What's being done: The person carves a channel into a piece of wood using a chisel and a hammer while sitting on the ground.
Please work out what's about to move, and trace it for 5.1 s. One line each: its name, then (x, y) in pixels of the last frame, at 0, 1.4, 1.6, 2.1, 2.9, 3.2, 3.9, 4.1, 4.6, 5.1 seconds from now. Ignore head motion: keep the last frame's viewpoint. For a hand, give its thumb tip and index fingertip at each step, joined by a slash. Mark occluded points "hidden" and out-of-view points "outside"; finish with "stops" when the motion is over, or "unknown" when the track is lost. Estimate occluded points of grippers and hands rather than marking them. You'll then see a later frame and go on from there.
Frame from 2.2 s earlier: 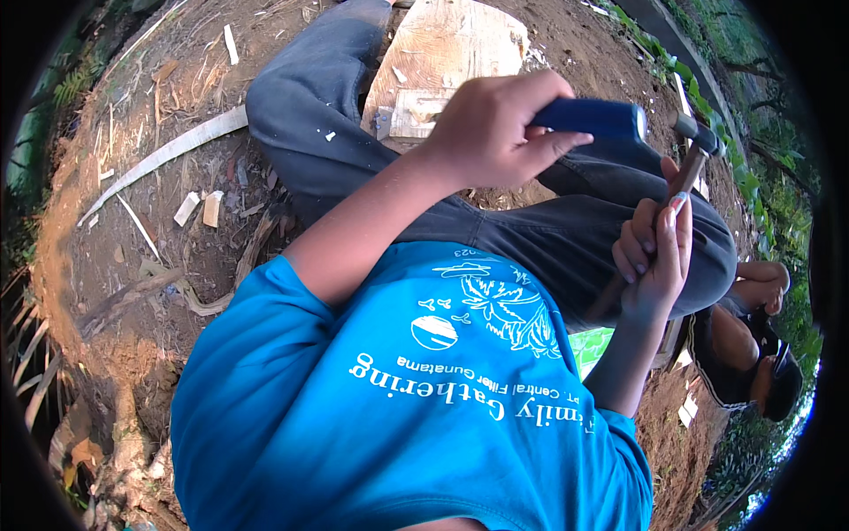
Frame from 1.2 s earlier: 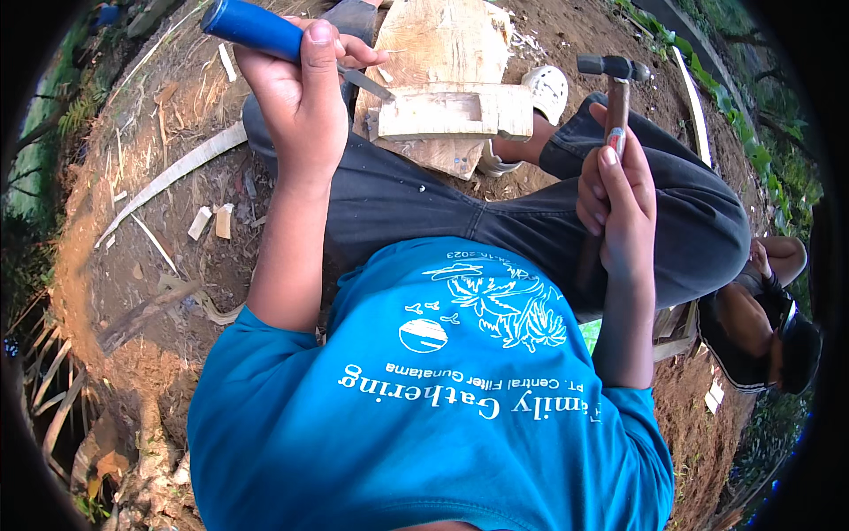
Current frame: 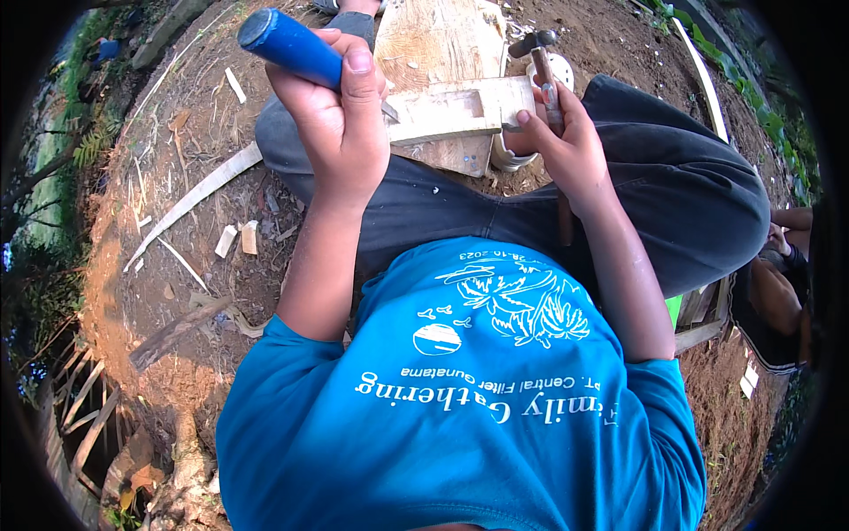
blue-handled chisel: (316, 61) (308, 69) (302, 64) (256, 104) (296, 82) (328, 87) (277, 149) (250, 132) (261, 105) (319, 131)
left hand: (367, 56)/(331, 36) (349, 62)/(335, 37) (335, 61)/(341, 46) (275, 93)/(295, 77) (330, 81)/(338, 62) (373, 88)/(362, 62) (250, 160)/(272, 127) (253, 129)/(277, 98) (279, 97)/(297, 78) (289, 132)/(319, 114)

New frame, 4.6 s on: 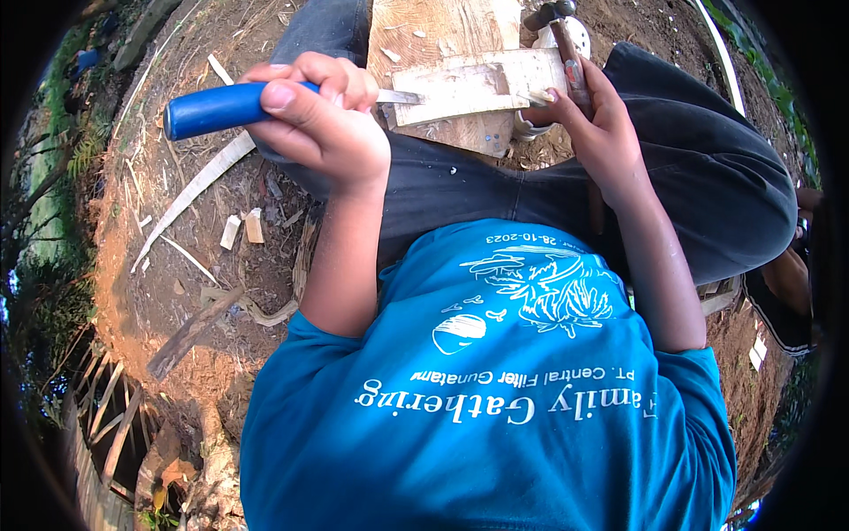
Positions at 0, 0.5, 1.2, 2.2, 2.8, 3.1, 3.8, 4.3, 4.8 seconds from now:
blue-handled chisel: (245, 104) (319, 116) (314, 62) (285, 47) (348, 23) (269, 71) (255, 110) (269, 62) (250, 106)
left hand: (265, 93)/(286, 64) (284, 122)/(316, 97) (365, 60)/(349, 30) (327, 56)/(325, 16) (373, 36)/outside (222, 88)/(265, 44) (208, 134)/(246, 84) (277, 67)/(309, 26) (255, 106)/(285, 55)

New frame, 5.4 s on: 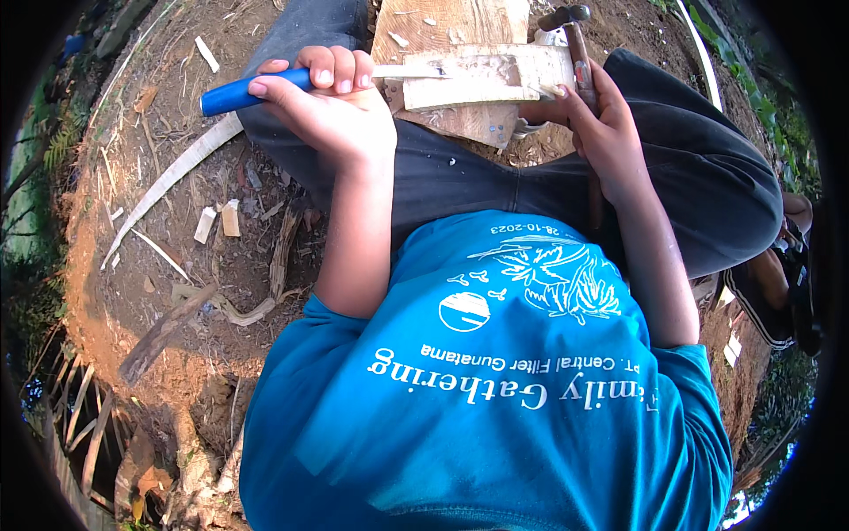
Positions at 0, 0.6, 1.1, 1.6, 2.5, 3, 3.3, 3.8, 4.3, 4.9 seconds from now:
blue-handled chisel: (292, 81) (292, 20) outside (282, 85) (315, 24) (285, 89) (312, 74) (276, 29) (245, 65) (300, 95)
left hand: (239, 95)/(284, 60) (320, 25)/outside (424, 9)/outside (228, 103)/(271, 59) (346, 24)/(351, 1) (237, 104)/(276, 68) (260, 81)/(300, 55) (287, 29)/outside (249, 64)/(283, 28) (268, 101)/(299, 73)

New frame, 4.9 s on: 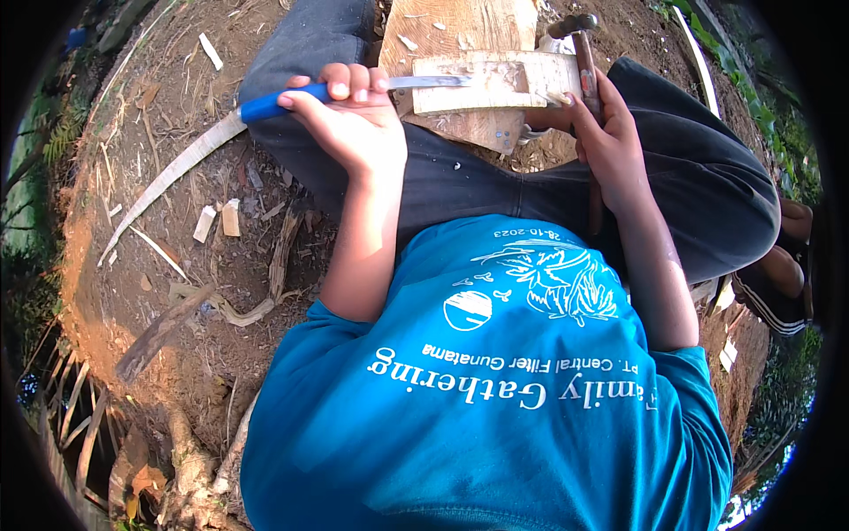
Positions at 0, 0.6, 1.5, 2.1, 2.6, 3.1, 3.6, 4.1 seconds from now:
blue-handled chisel: (309, 96) (270, 35) (268, 48) (304, 76) (297, 11) (260, 57) (283, 48) (383, 57)
left hand: (276, 100)/(308, 73) (293, 32)/outside (281, 45)/(310, 17) (257, 87)/(296, 57) outside/(350, 4) (276, 32)/(308, 35) outside/(348, 45) (453, 14)/(429, 56)

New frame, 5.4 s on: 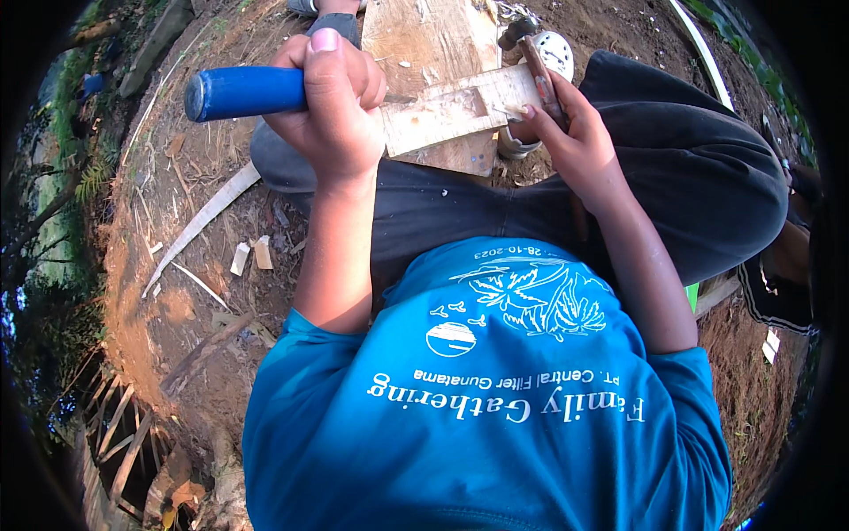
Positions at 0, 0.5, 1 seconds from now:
blue-handled chisel: (281, 90) (308, 136) (289, 25)
left hand: (316, 36)/(333, 93) (349, 64)/(357, 117) outside/(328, 34)

